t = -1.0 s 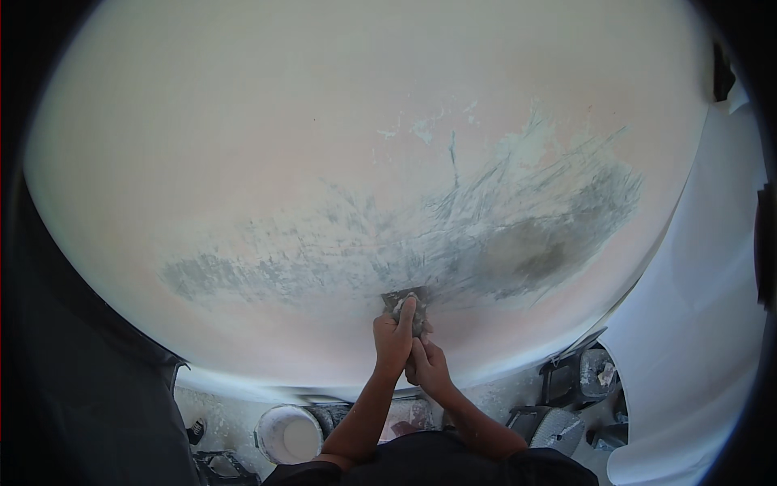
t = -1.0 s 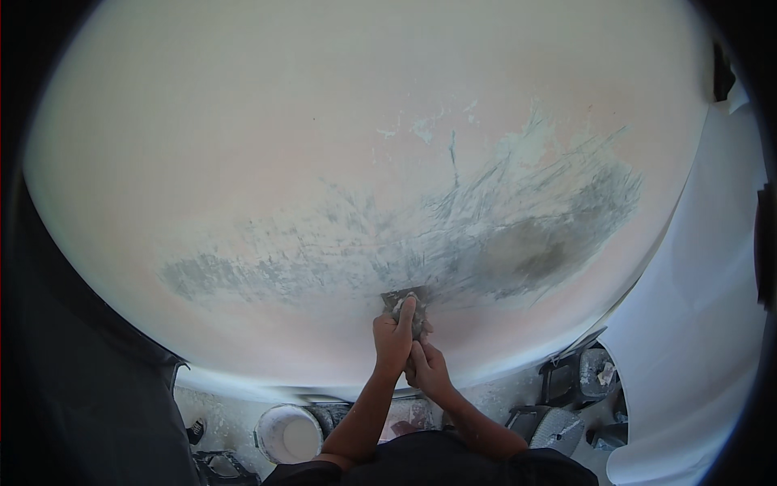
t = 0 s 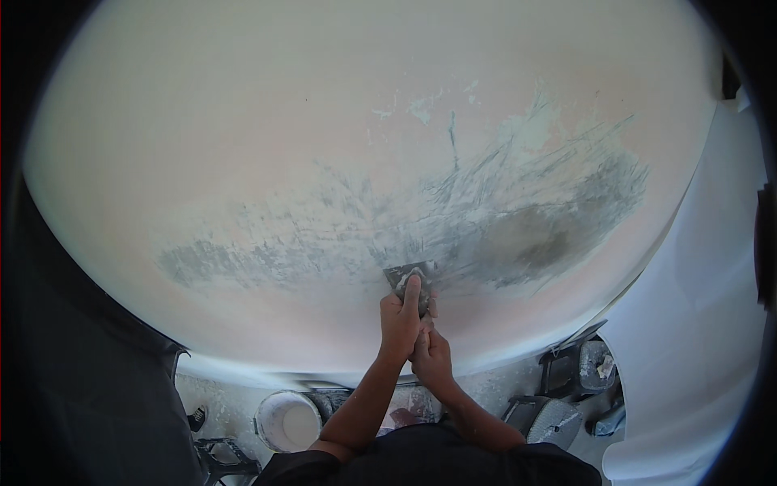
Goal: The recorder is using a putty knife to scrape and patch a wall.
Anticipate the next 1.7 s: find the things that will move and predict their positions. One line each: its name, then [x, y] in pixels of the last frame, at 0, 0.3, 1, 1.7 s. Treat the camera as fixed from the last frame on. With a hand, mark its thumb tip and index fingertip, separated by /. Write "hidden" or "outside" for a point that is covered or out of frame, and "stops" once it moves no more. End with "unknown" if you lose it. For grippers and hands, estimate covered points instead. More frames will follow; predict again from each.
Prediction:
metal putty knife: [410, 283] [414, 281] [427, 283] [427, 281]
left hand: [413, 275]/[431, 297] [414, 274]/[434, 296] [431, 274]/[446, 295] [434, 269]/[448, 289]
right hand: [418, 329]/[409, 337] [419, 329]/[411, 336] [430, 326]/[424, 333] [432, 321]/[425, 330]

